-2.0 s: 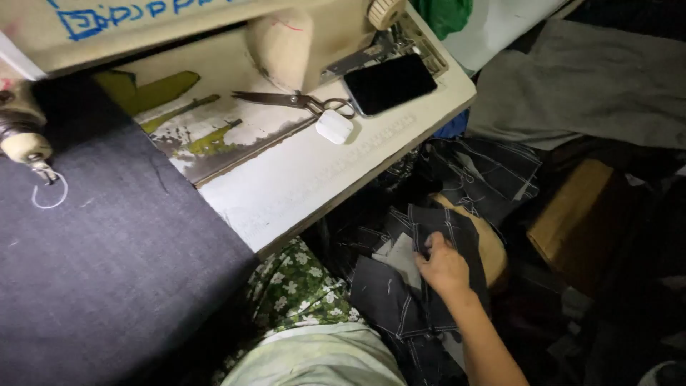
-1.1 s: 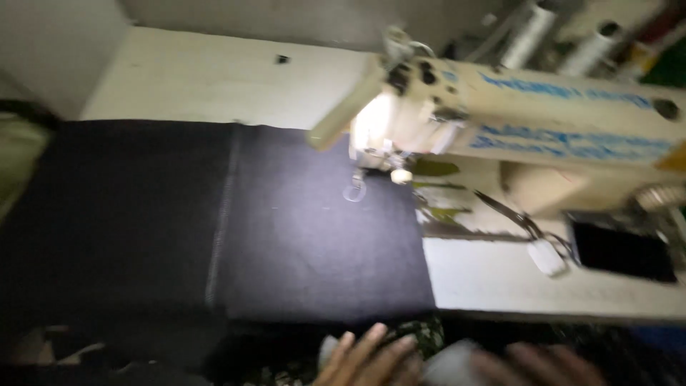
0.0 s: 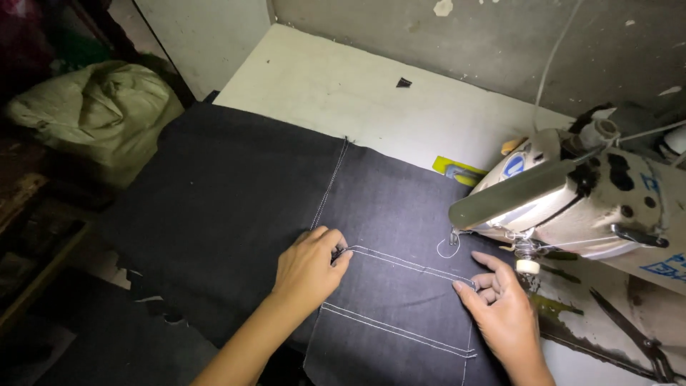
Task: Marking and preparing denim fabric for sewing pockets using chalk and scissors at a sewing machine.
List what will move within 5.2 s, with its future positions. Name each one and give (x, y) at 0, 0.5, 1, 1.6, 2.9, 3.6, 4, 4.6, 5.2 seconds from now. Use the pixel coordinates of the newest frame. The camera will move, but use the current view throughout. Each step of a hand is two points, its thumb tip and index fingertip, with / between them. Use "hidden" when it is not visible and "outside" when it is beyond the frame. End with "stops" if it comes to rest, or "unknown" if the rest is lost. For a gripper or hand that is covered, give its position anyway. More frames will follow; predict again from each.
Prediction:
denim patch pocket with double stitching: (394, 320) (389, 337) (385, 339) (383, 338) (374, 328) (371, 325) (357, 318) (370, 280) (374, 278)
left hand: (347, 254)/(340, 254) (459, 281)/(469, 265) (469, 274)/(480, 258) (471, 273)/(483, 244) (466, 273)/(469, 245) (464, 269)/(465, 248) (465, 338)/(469, 285) (453, 296)/(459, 247) (258, 181)/(247, 155)
right hand: (459, 287)/(475, 256) (475, 291)/(493, 263) (470, 296)/(490, 274) (465, 288)/(495, 267) (443, 366)/(449, 351) (447, 358)/(447, 339) (486, 331)/(479, 329) (487, 237)/(490, 231) (408, 325)/(407, 308)

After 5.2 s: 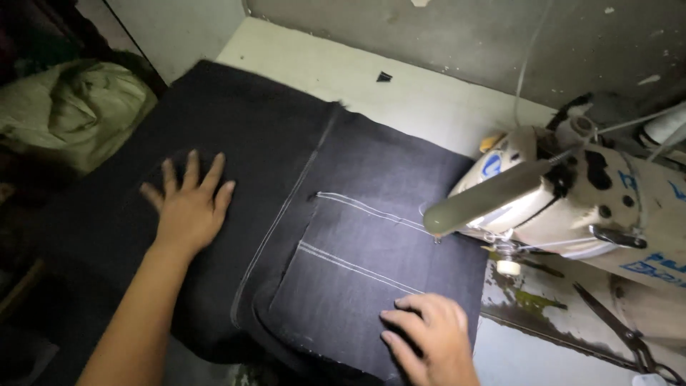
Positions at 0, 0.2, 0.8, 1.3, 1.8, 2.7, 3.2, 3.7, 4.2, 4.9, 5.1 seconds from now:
large dark denim panel: (263, 209) (264, 208) (267, 215) (267, 220) (258, 233) (249, 200) (256, 178) (266, 197) (264, 222) (268, 215) (268, 215)
denim patch pocket with double stitching: (359, 279) (359, 276) (362, 279) (361, 271) (364, 272) (364, 279) (368, 260) (365, 274) (352, 289) (358, 294) (358, 294)
left hand: (230, 185)/(220, 158) (229, 179)/(216, 152) (352, 288)/(353, 244) (319, 328)/(312, 272) (166, 264)/(158, 230) (321, 210)/(320, 197) (321, 198)/(322, 193) (330, 212)/(337, 191) (407, 293)/(421, 259) (417, 306)/(435, 277) (423, 296)/(435, 261)
right hand: (388, 331)/(388, 314) (385, 333)/(383, 314) outside outside outside unknown

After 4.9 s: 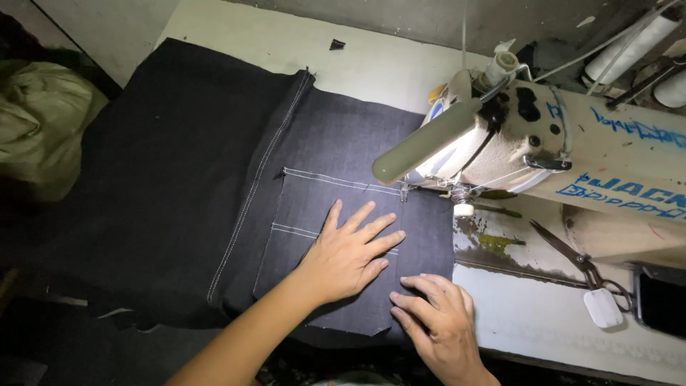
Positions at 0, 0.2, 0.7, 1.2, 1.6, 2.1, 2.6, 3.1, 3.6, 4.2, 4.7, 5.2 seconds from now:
left hand: (388, 262)/(402, 233) (393, 253)/(401, 218) (390, 267)/(395, 228) (390, 266)/(395, 226) (392, 264)/(397, 223) (392, 261)/(396, 221) (395, 241)/(400, 201) (423, 222)/(432, 193) (386, 221)/(404, 210) (373, 179)/(364, 139) (369, 186)/(383, 168) (383, 218)/(395, 201)
right hand: (395, 312)/(392, 300) (395, 312)/(390, 301) (410, 196)/(408, 189) (420, 202)/(421, 203) (502, 213)/(498, 216) (414, 189)/(410, 185) (414, 180)/(427, 179) (428, 196)/(418, 193) (461, 203)/(461, 201) outside outside (402, 273)/(410, 272)

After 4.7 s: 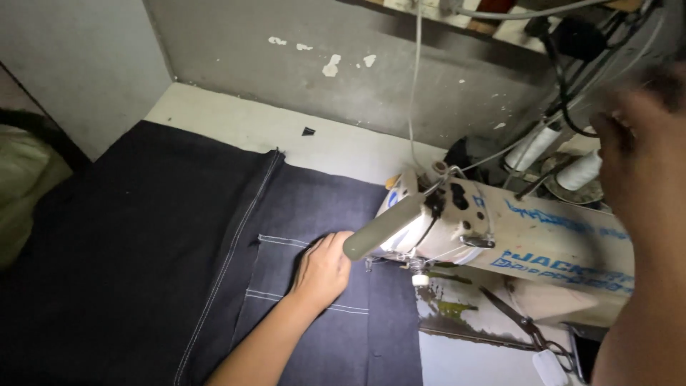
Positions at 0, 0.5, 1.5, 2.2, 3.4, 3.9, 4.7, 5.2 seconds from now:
large dark denim panel: (209, 263) (209, 263) (212, 255) (220, 244) (207, 253) (207, 239) stops
denim patch pocket with double stitching: (305, 313) (305, 313) (309, 313) (315, 255) (310, 248) (301, 248) stops
left hand: (341, 254)/(353, 238) (354, 284)/(363, 268) (291, 302)/(285, 259) (300, 242)/(296, 208) (330, 297)/(330, 263) (331, 296)/(332, 264) unknown
right hand: (597, 124)/(609, 96) (373, 338)/(380, 337) (364, 367)/(362, 347) (367, 301)/(362, 287) outside outside outside outside

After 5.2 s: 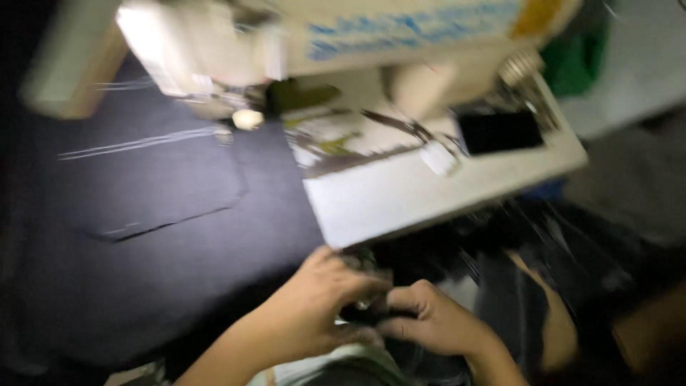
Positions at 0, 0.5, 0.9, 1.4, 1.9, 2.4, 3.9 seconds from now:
tapered denim pocket piece: (370, 311) (276, 237) (280, 225) (295, 214) (298, 215) (301, 209) (304, 204)
metal tailor scissors: (416, 130) (416, 130) (416, 130) (416, 130) (420, 136) (441, 172) (437, 170)
white tailor's chalk: (437, 158) (437, 158) (437, 158) (424, 168) (392, 181) stops
left hand: (375, 336)/(378, 283) (198, 255)/(194, 254) (219, 233)/(218, 224) (278, 188)/(279, 167) (311, 157)/(326, 158) (312, 154)/(320, 134) (318, 206)/(314, 180)
right hand: (381, 329)/(382, 329) (371, 168)/(366, 152) (372, 176)/(363, 166) (428, 181)/(437, 154) (442, 167)/(440, 151) (458, 209)/(463, 198) (326, 189)/(326, 180)

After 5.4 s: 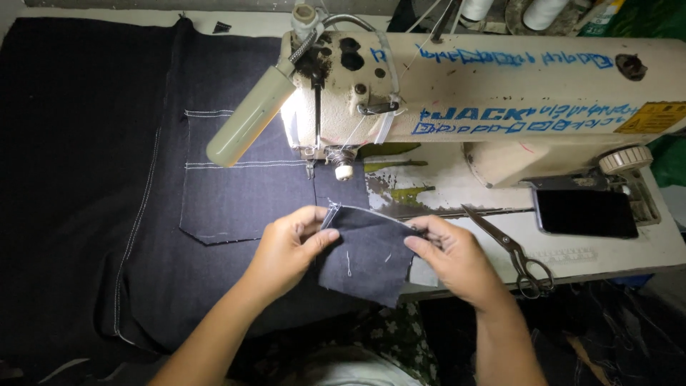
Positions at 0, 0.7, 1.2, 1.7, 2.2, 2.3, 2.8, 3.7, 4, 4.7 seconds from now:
tapered denim pocket piece: (367, 252) (364, 262) (374, 267) (369, 268) (366, 282) (365, 281) (364, 287) (360, 312) (366, 318) (295, 288)
metal tailor scissors: (512, 249) (512, 249) (520, 267) (448, 319) (438, 312) (453, 319) (423, 311) (520, 234) (493, 241) (493, 241)
left hand: (335, 234)/(337, 221) (300, 277)/(338, 283) (375, 257)/(364, 243) (359, 255)/(352, 242) (376, 273)/(397, 271) (369, 268)/(399, 269) (352, 283)/(403, 271) (352, 351)/(393, 346) outside/(385, 364) (275, 239)/(278, 223)
right hand: (409, 239)/(400, 229) (533, 288)/(526, 265) (519, 305)/(530, 301) (461, 368)/(464, 367) (445, 364)/(451, 367) (453, 360)/(456, 369) (421, 349)/(427, 359) (513, 277)/(536, 272) (446, 338)/(428, 318) (320, 298)/(320, 271)

